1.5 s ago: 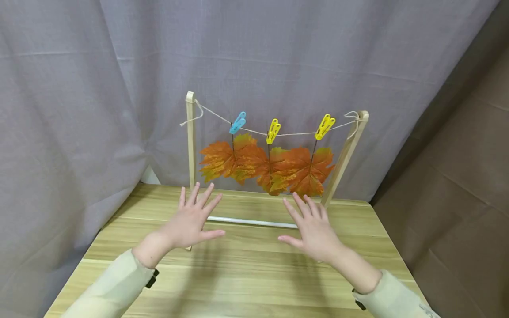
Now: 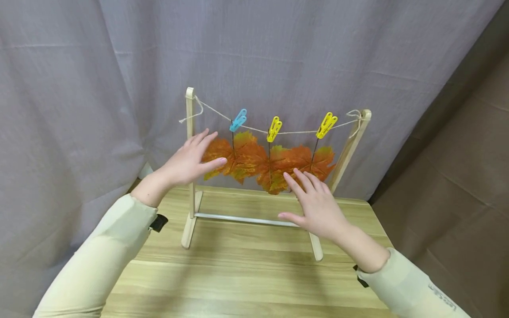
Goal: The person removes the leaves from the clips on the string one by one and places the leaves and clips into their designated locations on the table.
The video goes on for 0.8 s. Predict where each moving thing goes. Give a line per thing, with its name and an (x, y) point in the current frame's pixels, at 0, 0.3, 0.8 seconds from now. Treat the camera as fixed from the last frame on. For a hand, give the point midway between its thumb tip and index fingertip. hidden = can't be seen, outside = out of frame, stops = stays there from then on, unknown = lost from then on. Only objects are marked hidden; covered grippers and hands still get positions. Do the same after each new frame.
left hand: (231, 146) (235, 138) (241, 132)
right hand: (289, 194) (291, 189) (290, 163)

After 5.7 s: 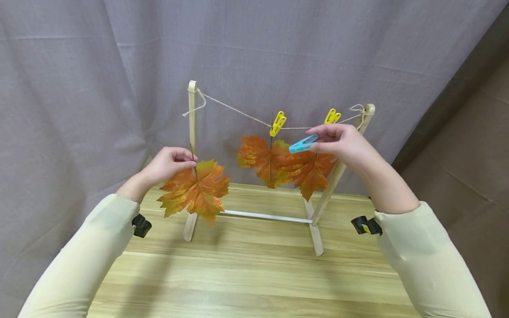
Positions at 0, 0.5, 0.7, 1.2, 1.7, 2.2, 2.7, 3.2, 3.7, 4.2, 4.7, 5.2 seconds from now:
orange maple leaf: (196, 190) (196, 188) (194, 189) (176, 211) (165, 235) (157, 259) (159, 269) (160, 273) (159, 276) stops
blue clothespin: (303, 144) (329, 168) (335, 180) (342, 206) (335, 223) (331, 241) (326, 256) (325, 264) stops
left hand: (206, 163) (203, 164) (198, 165) (191, 178) (188, 202) (186, 226) (189, 237) (189, 244) (188, 246) (189, 235) (195, 214) (204, 202)
right hand: (314, 142) (342, 168) (349, 179) (356, 206) (349, 223) (343, 242) (339, 257) (338, 265) (339, 267) (342, 252) (343, 225) (340, 196)

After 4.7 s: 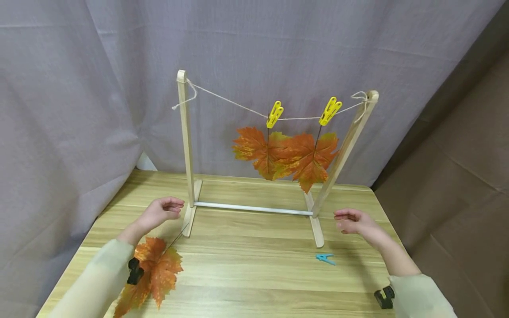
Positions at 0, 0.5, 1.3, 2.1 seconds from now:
left hand: (192, 208) (201, 196) (222, 169) (246, 143)
right hand: (343, 218) (340, 189) (330, 145) (309, 112)

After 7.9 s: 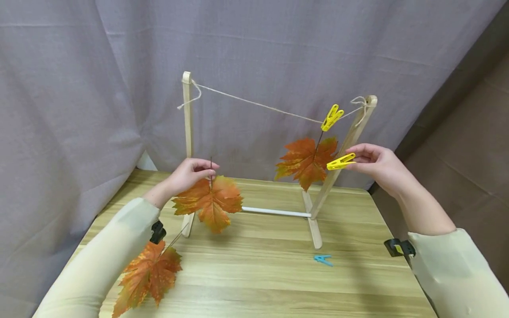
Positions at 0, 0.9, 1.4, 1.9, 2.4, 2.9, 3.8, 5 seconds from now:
orange maple leaf: (212, 201) (197, 220) (188, 223) (172, 230) (159, 246) (151, 258) (160, 263) (159, 267)
yellow clothespin: (341, 163) (344, 203) (347, 216) (346, 227) (345, 235) (341, 243) (336, 249) (337, 253)
left hand: (225, 171) (213, 183) (209, 185) (202, 195) (189, 207) (184, 221) (182, 228) (192, 198)
right hand: (353, 161) (355, 201) (359, 215) (357, 227) (357, 237) (354, 246) (350, 252) (364, 209)

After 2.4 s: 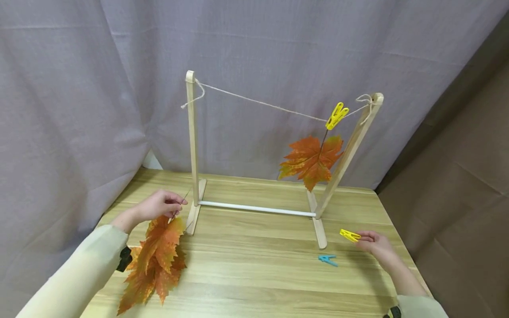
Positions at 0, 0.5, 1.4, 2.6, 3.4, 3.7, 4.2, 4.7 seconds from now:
orange maple leaf: (161, 244) (155, 256) (164, 262) stops
yellow clothespin: (350, 236) (346, 244) (341, 250) (342, 254) stops
left hand: (193, 206) (188, 220) (186, 227) (196, 197) (210, 181) (222, 175) (244, 159) (278, 143)
right hand: (363, 238) (360, 247) (356, 253) (370, 209) (385, 170) (389, 151) (389, 121) (368, 101)

